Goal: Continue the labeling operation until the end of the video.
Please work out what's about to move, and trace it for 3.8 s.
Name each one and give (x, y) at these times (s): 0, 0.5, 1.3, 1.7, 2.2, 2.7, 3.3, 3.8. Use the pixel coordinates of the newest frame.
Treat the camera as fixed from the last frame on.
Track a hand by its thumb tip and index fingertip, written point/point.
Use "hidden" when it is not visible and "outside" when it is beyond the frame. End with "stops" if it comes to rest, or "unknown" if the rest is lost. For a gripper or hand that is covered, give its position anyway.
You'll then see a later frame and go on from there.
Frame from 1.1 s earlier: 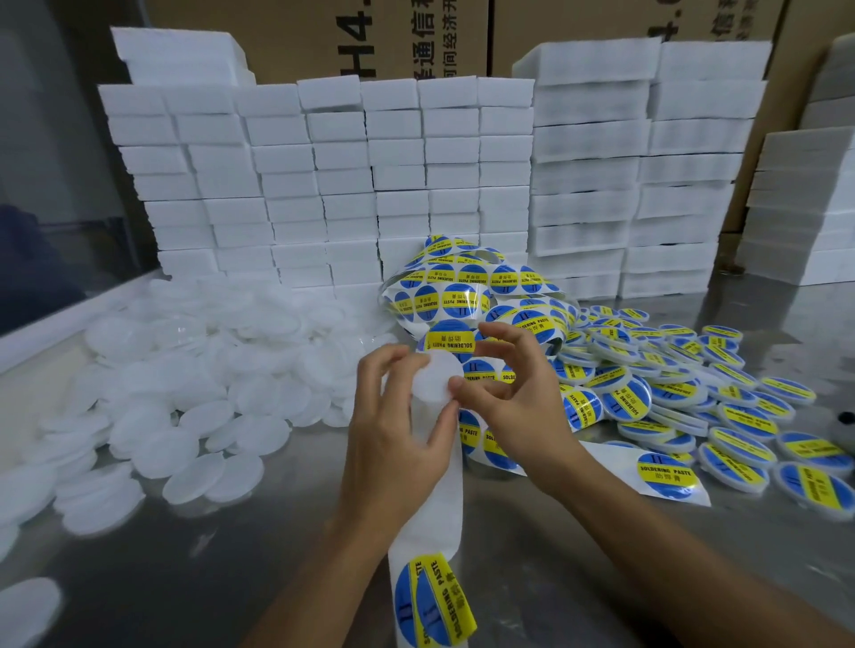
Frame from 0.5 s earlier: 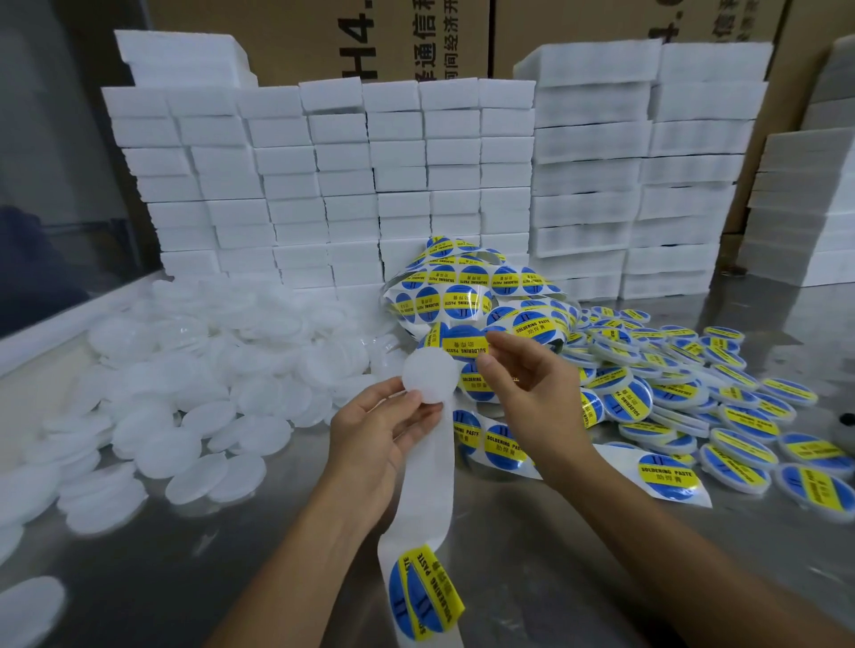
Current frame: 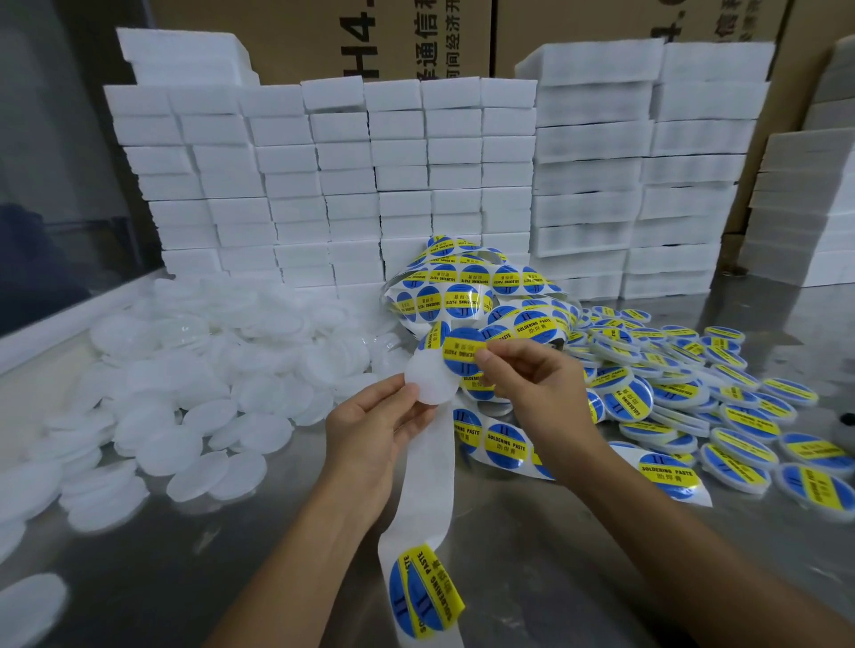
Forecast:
round white plastic lid: (432, 377) (439, 379) (447, 381) (449, 379) (460, 384) (472, 400) (451, 393) (448, 397)
round blue and yellow sticker: (464, 351) (444, 375) (451, 379) (452, 377) (461, 383) (474, 398) (451, 392) (448, 396)
left hand: (416, 389)/(409, 376) (423, 387)/(420, 375) (434, 395)/(432, 384) (440, 395)/(439, 381) (451, 403)/(444, 394) (467, 410)/(460, 406) (438, 380)/(436, 376) (428, 388)/(427, 367)
right hand: (479, 354)/(479, 350) (459, 374)/(459, 367) (460, 376)/(463, 370) (464, 371)/(473, 370) (473, 365)/(468, 372) (469, 360)/(491, 397) (459, 371)/(444, 407) (448, 393)/(451, 361)

